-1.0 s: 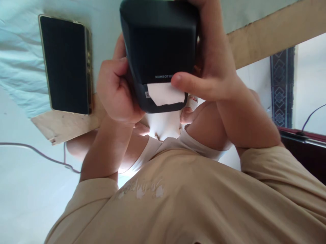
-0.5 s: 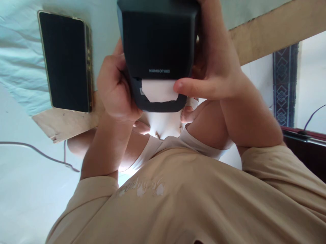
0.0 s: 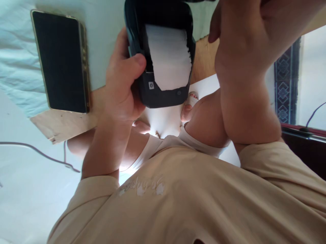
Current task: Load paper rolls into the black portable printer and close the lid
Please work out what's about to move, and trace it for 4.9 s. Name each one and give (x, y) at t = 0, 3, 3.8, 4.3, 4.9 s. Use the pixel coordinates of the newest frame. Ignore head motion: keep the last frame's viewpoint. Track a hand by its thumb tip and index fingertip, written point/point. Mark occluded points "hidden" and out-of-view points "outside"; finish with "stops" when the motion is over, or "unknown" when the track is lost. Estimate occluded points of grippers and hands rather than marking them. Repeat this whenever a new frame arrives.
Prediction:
black portable printer: (160, 58) (153, 52) (151, 51) (151, 50) (155, 48)
thick white paper roll with small core: (167, 47) (195, 3) stops
left hand: (144, 53)/(147, 28) (123, 61)/(130, 40) unknown

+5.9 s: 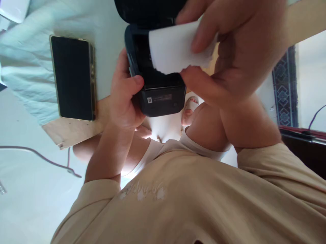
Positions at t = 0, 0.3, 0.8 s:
thin white paper roll with wide black core: (178, 46) (159, 54) (158, 51)
right hand: (207, 43)/(192, 43) (172, 68)/(168, 46) (166, 69)/(170, 48)

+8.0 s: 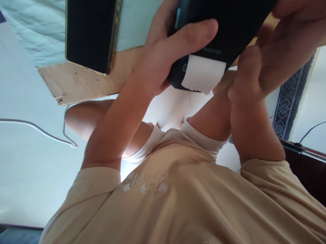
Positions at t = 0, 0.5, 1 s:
black portable printer: (216, 34) outside outside
thin white paper roll with wide black core: (204, 73) (178, 54) (178, 52)
left hand: (215, 26)/(219, 0) outside (137, 5)/outside

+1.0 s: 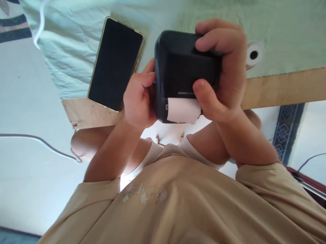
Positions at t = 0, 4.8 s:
black portable printer: (186, 75) (190, 80)
thin white paper roll with wide black core: (183, 110) (257, 50)
left hand: (154, 73)/(173, 66) (174, 68)/(184, 68)
right hand: (196, 87)/(190, 51) (242, 62)/(250, 20)

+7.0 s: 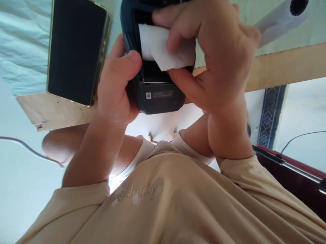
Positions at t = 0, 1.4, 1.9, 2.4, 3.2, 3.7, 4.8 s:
black portable printer: (157, 71) (157, 46) (162, 47) (160, 54) (160, 57) (160, 54) (163, 42)
thick white paper roll with small core: (162, 45) (164, 63) (166, 66) (168, 99) (164, 99) (166, 99) (167, 54)
left hand: (136, 49)/(152, 41) (163, 94)/(136, 17) (159, 90)/(128, 14) unknown
right hand: (179, 55)/(168, 52) (182, 77)/(177, 25) unknown

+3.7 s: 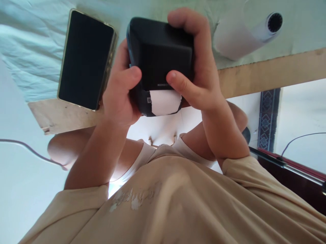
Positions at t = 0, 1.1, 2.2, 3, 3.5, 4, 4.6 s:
black portable printer: (160, 64) (163, 55) (160, 64) stops
thick white paper roll with small core: (166, 102) (166, 64) hidden (203, 40) (202, 44) stops
thin white paper roll with wide black core: (256, 35) (256, 35) (256, 35) (256, 35) (256, 35) (255, 31) (281, 7)
left hand: (138, 68)/(146, 37) (151, 77)/(150, 35) (147, 77)/(146, 41) (143, 75)/(148, 39) (142, 74)/(149, 40) (144, 75)/(149, 38) (146, 77)/(149, 39)

